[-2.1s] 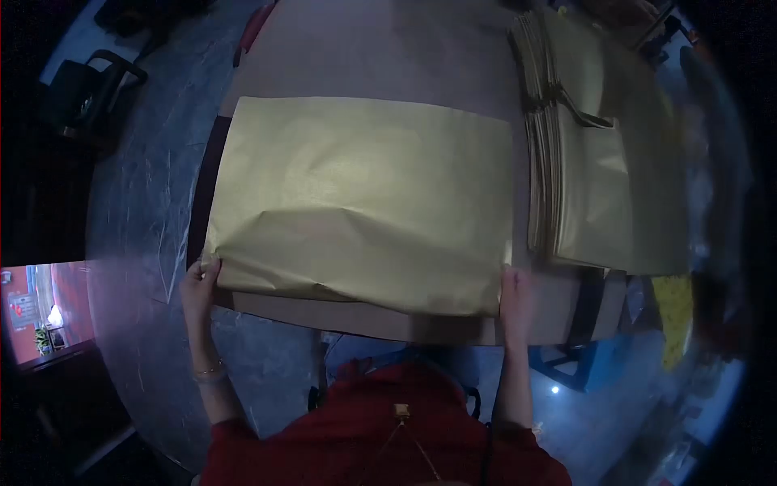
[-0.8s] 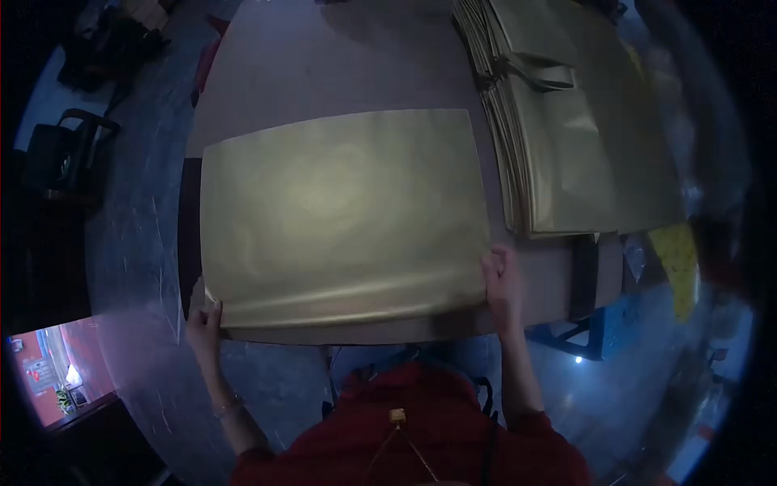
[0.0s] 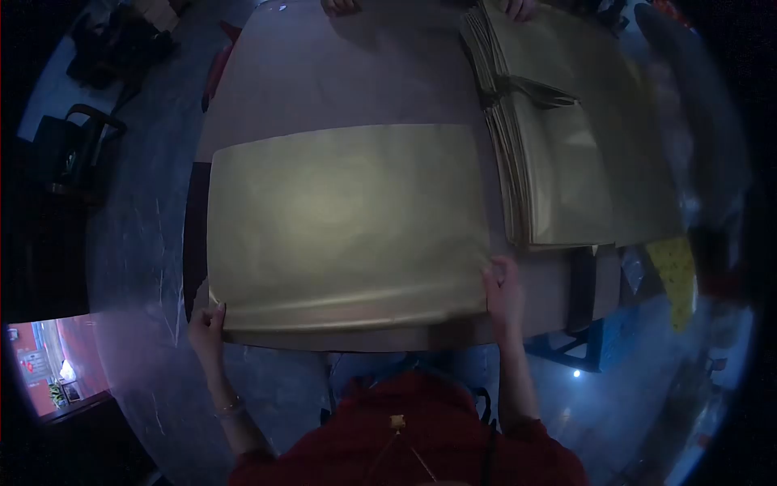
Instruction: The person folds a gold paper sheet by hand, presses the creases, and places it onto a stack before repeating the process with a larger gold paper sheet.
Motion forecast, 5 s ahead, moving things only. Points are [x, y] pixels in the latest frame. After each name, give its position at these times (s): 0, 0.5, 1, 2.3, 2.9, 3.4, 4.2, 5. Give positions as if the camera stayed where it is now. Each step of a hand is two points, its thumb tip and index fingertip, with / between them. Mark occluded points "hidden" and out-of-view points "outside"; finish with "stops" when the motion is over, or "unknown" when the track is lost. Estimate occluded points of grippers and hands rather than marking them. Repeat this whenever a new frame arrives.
gold paper sheet: [350, 227] [344, 227] [336, 231] [348, 228] [347, 228] [340, 232] [329, 236] [330, 236]
left hand: [219, 305]/[211, 322] [220, 306]/[212, 323] [231, 291]/[216, 284] [388, 274]/[379, 231] unknown

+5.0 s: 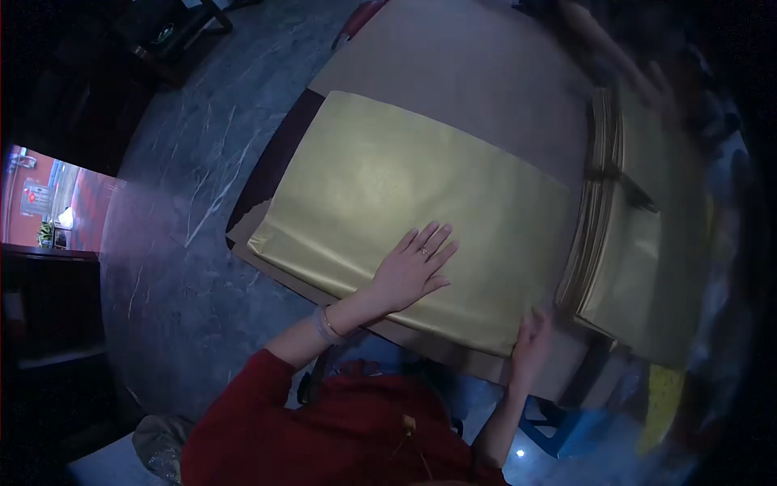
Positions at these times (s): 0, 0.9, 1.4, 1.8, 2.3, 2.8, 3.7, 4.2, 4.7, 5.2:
gold paper sheet: [409, 221] [409, 220] [424, 224] stops
right hand: [528, 320]/[538, 310] [527, 317]/[537, 306] [529, 319]/[535, 310] [528, 320]/[535, 310] [527, 319]/[535, 311] [527, 321]/[538, 313] [517, 341]/[529, 331] [524, 340]/[531, 333] [520, 345]/[527, 338] [521, 347]/[529, 340]

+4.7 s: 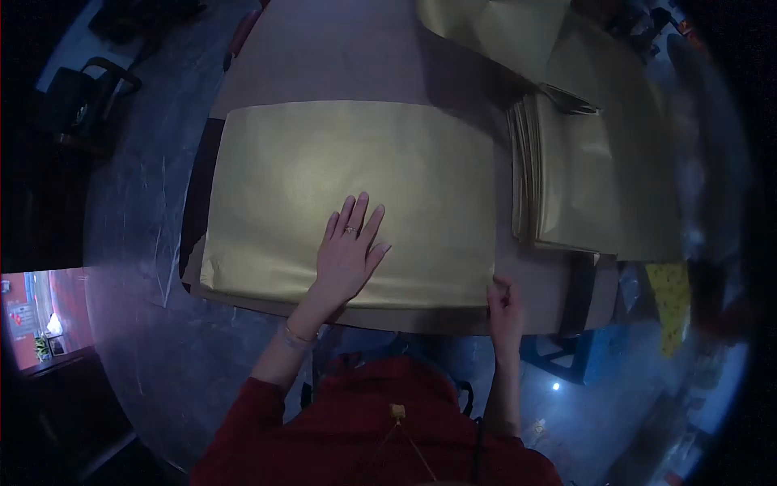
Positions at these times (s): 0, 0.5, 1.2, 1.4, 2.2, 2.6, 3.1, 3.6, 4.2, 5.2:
gold paper sheet: [352, 204] [352, 204] [346, 204] [345, 204] [345, 202] [330, 209] [325, 213] [325, 214] [324, 215] [348, 205]
right hand: [490, 289]/[496, 279] [492, 290]/[499, 280] [416, 235]/[423, 201] stops

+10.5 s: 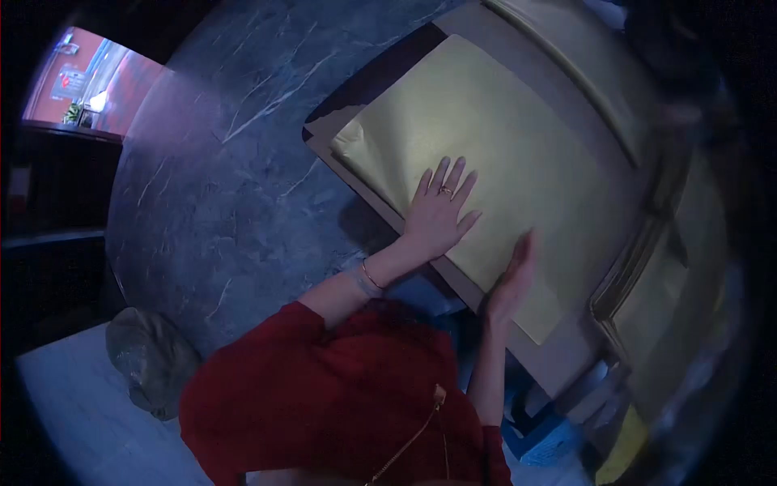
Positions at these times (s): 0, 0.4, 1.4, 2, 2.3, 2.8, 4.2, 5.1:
gold paper sheet: [480, 180] [474, 179] hidden [478, 176] [482, 177] [492, 176] [488, 177] [513, 197]
left hand: [476, 213]/[474, 172] [430, 180]/[421, 140] [316, 133]/[283, 112] [436, 287]/[455, 253] [385, 224]/[380, 179] [351, 181]/[335, 147] [341, 173]/[329, 137] [356, 174]/[324, 131]

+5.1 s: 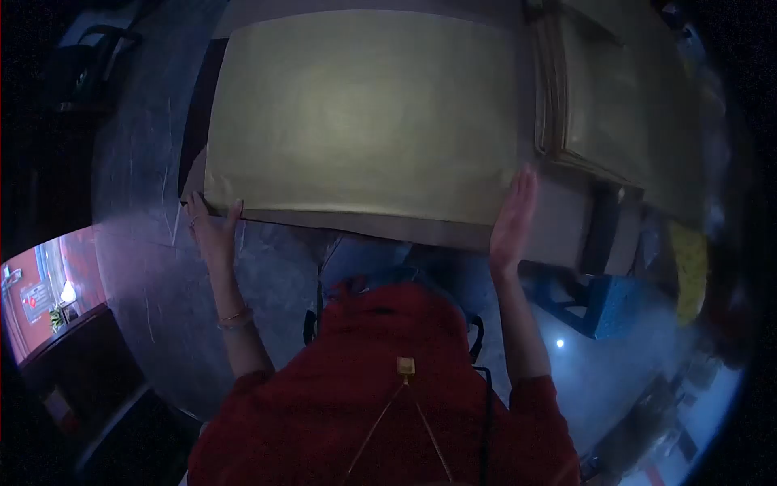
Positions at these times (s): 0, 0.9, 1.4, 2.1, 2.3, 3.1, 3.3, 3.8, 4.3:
gold paper sheet: [362, 112] [369, 107] [374, 110] [272, 235] [262, 239] [378, 226] [403, 204] [407, 182] [428, 167]
left hand: [239, 203]/[194, 192] [410, 233]/[419, 206] [410, 210]/[425, 182] [198, 289]/[215, 261] [184, 260]/[204, 250] [226, 265]/[248, 251] [289, 266]/[310, 247] [306, 223]/[325, 183] [306, 202]/[322, 184]
right hand: [524, 210]/[533, 171] [506, 216]/[513, 227] [534, 215]/[547, 175] [460, 106]/[448, 73] [482, 149]/[466, 105] [528, 190]/[522, 162] [510, 229]/[499, 204] [503, 243]/[489, 209] [535, 193]/[527, 177]

